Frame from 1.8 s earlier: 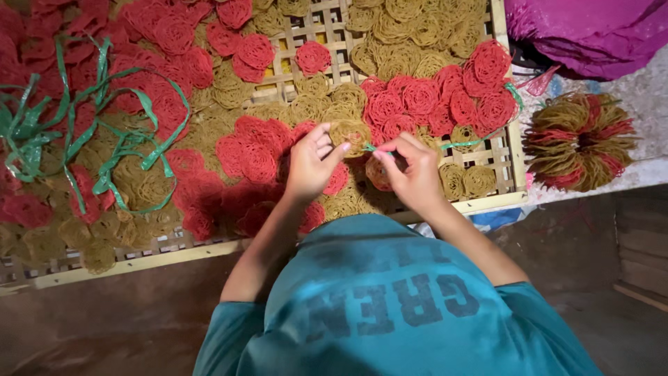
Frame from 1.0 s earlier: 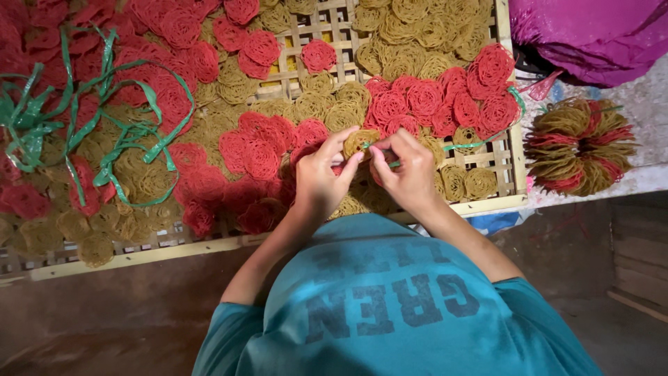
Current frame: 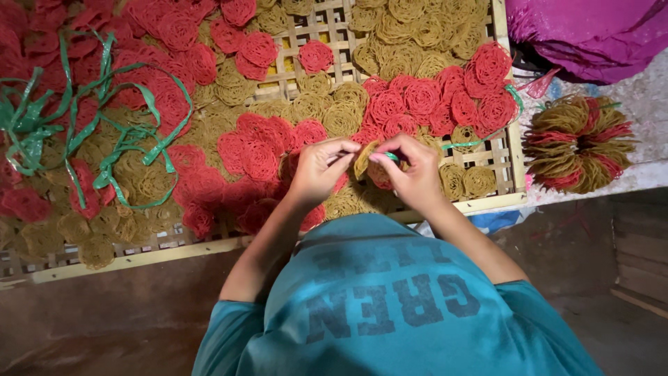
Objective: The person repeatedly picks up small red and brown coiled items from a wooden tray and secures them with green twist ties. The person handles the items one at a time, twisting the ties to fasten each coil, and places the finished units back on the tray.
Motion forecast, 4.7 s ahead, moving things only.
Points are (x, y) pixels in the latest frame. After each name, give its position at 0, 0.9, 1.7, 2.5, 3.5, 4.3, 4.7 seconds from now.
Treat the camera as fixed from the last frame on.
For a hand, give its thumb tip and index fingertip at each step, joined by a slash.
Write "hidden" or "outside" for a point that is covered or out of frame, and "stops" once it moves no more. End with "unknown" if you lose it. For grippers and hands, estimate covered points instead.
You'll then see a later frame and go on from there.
green plastic tie strung with coils: (382, 171) (379, 174) (376, 172) (371, 167) (372, 171) (369, 158) (372, 163)
left hand: (354, 158)/(361, 153) (352, 148)/(360, 148) (368, 155)/(370, 151) (326, 141)/(320, 124) (354, 155)/(367, 159) (355, 139)/(355, 134) (367, 152)/(364, 147)
right hand: (372, 155)/(379, 151) (384, 163)/(382, 159) (377, 159)/(381, 150) (374, 163)/(365, 157) (375, 176)/(364, 167) (378, 142)/(370, 139) (377, 143)/(375, 135)

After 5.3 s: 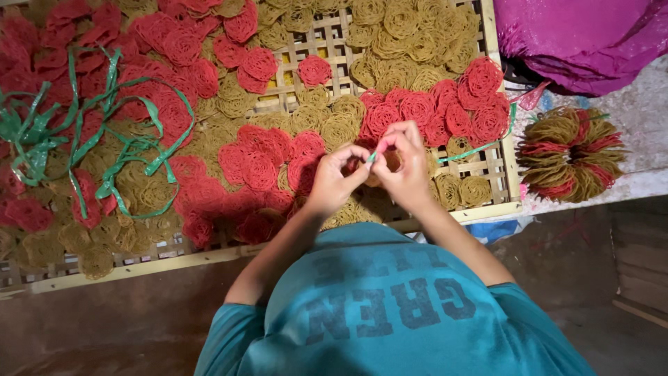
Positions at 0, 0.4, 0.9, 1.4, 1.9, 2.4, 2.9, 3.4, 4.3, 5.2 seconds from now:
green plastic tie strung with coils: (378, 170) (374, 173) (379, 171) (375, 174) (385, 167) (377, 164) (370, 163) (372, 160) (359, 174) (356, 175)
brown coiled cracker: (309, 119) (309, 119) (309, 119) (309, 119) (306, 119) (303, 118) (347, 153) (355, 147) (319, 148) (317, 147)
left hand: (369, 166)/(370, 163) (362, 159)/(372, 160) (367, 165)/(376, 159) (370, 159)/(373, 151) (328, 129)/(317, 107) (301, 113)/(296, 98) (374, 176)/(354, 150) (349, 165)/(343, 152) (316, 152)/(304, 116) (322, 150)/(309, 112)
right hand: (374, 157)/(382, 150) (373, 160)/(374, 157) (383, 143)/(386, 141) (379, 157)/(365, 150) (393, 132)/(389, 129) (330, 107)/(332, 115) (321, 117)/(326, 122) (330, 97)/(330, 102) (346, 160)/(348, 151) (343, 160)/(349, 156)

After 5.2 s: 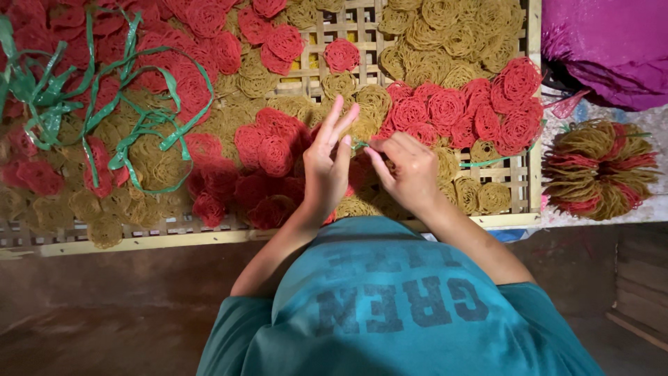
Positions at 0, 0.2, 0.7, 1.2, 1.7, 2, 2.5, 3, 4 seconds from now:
brown coiled cracker: (353, 136) (356, 136) (357, 137) (359, 137) (363, 136) (369, 145) (380, 153) hidden hidden
brown coiled cracker: hidden hidden hidden hidden hidden (360, 117) (360, 117) (360, 124) (359, 136)
left hand: (346, 138)/(336, 96) (351, 141)/(341, 101) (351, 140)/(344, 101) (352, 141)/(347, 102) (355, 144)/(350, 104) (359, 147)/(364, 131) (366, 145)/(368, 137) (373, 142)/(372, 109) (348, 133)/(362, 108)
right hand: (367, 150)/(375, 147) (367, 150)/(376, 146) (371, 148)/(379, 147) (372, 147)/(376, 140) (369, 147)/(374, 142) (374, 148)/(376, 139) (390, 149)/(387, 135) (391, 156)/(381, 143) (379, 143)/(378, 135)

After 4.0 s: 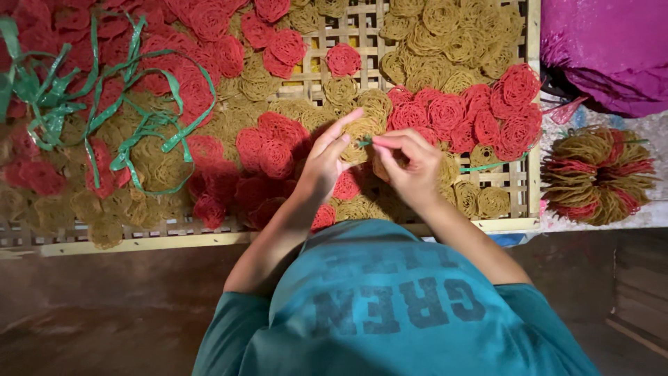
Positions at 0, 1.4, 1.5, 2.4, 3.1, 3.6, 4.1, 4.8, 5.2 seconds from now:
brown coiled cracker: (358, 140) (390, 161) (392, 158) hidden hidden hidden hidden hidden hidden
brown coiled cracker: hidden (344, 107) (343, 104) (375, 141) (391, 162) hidden hidden hidden hidden
brown coiled cracker: hidden hidden hidden (318, 117) (314, 110) (347, 126) (357, 138) (362, 139) (367, 154)
left hand: (347, 137)/(361, 113) (359, 114)/(357, 93) (366, 122)/(361, 93) (360, 134)/(375, 123) (316, 110)/(310, 107) (334, 128)/(340, 104) (348, 137)/(352, 111) (346, 145)/(357, 120) (360, 147)/(364, 137)
right hand: (378, 147)/(377, 139) (402, 133)/(395, 136) (404, 138)/(398, 138) (389, 140)/(399, 125) (402, 141)/(395, 135) (373, 145)/(370, 138) (376, 144)/(374, 134) (372, 149)/(371, 139) (378, 160)/(378, 130)

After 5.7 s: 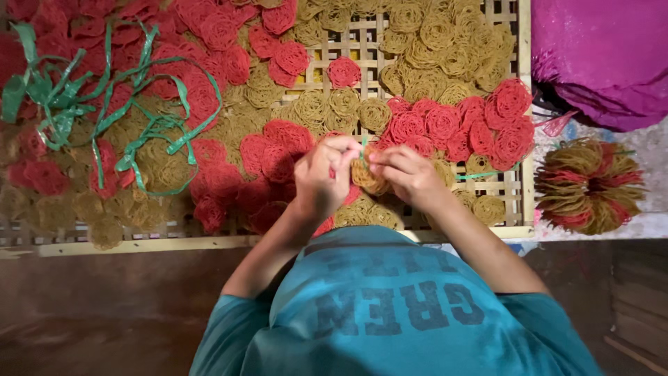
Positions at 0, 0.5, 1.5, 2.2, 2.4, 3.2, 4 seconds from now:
green plastic tie strung with coils: (374, 174) (381, 174) (388, 171) (384, 175) (385, 175) (381, 180) (373, 177)
brown coiled cracker: (311, 107) (311, 107) (363, 133) (366, 143) (369, 143) (373, 152) (368, 176)
left hand: (356, 146)/(339, 159) (343, 131)/(342, 115) (345, 140)/(356, 141) (359, 151)/(359, 152) (357, 153)/(361, 145) (364, 154)/(363, 152) (361, 156)/(361, 153)
right hand: (380, 170)/(374, 166) (397, 151)/(386, 154) (382, 152)/(382, 141) (373, 156)/(375, 148) (374, 156)/(374, 148) (376, 164)/(384, 161) (377, 164)/(387, 152)

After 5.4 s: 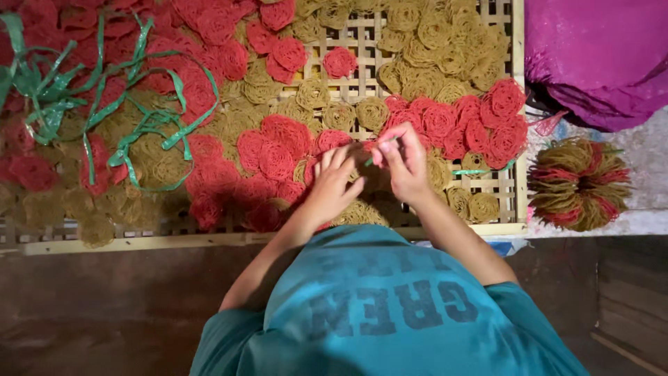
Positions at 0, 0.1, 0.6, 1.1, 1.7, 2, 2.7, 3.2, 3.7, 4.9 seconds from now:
green plastic tie strung with coils: (374, 172) (371, 173) (377, 177) (367, 178) (354, 177) (353, 180) (362, 176) (367, 177) (367, 177) (381, 182)
red coiled cracker: hidden hidden (274, 157) (274, 157) (274, 157) (274, 157) (276, 161) (313, 152) (325, 154) (369, 170)
left hand: (364, 181)/(360, 157) (370, 180)/(366, 150) (366, 166)/(374, 158) (350, 161)/(358, 155) (341, 173)/(340, 157) (335, 168)/(338, 168) (295, 172)/(284, 147) (298, 152)/(309, 143) (311, 158)/(323, 146) (358, 162)/(360, 155)
right hand: (381, 146)/(381, 146) (375, 151)/(375, 151) (375, 152)/(371, 143) (359, 165)/(354, 167) (349, 159)/(350, 156) (347, 171)/(346, 164) (351, 167)/(350, 163) (345, 165)/(345, 161) (344, 162)/(347, 159) (392, 167)/(384, 150)

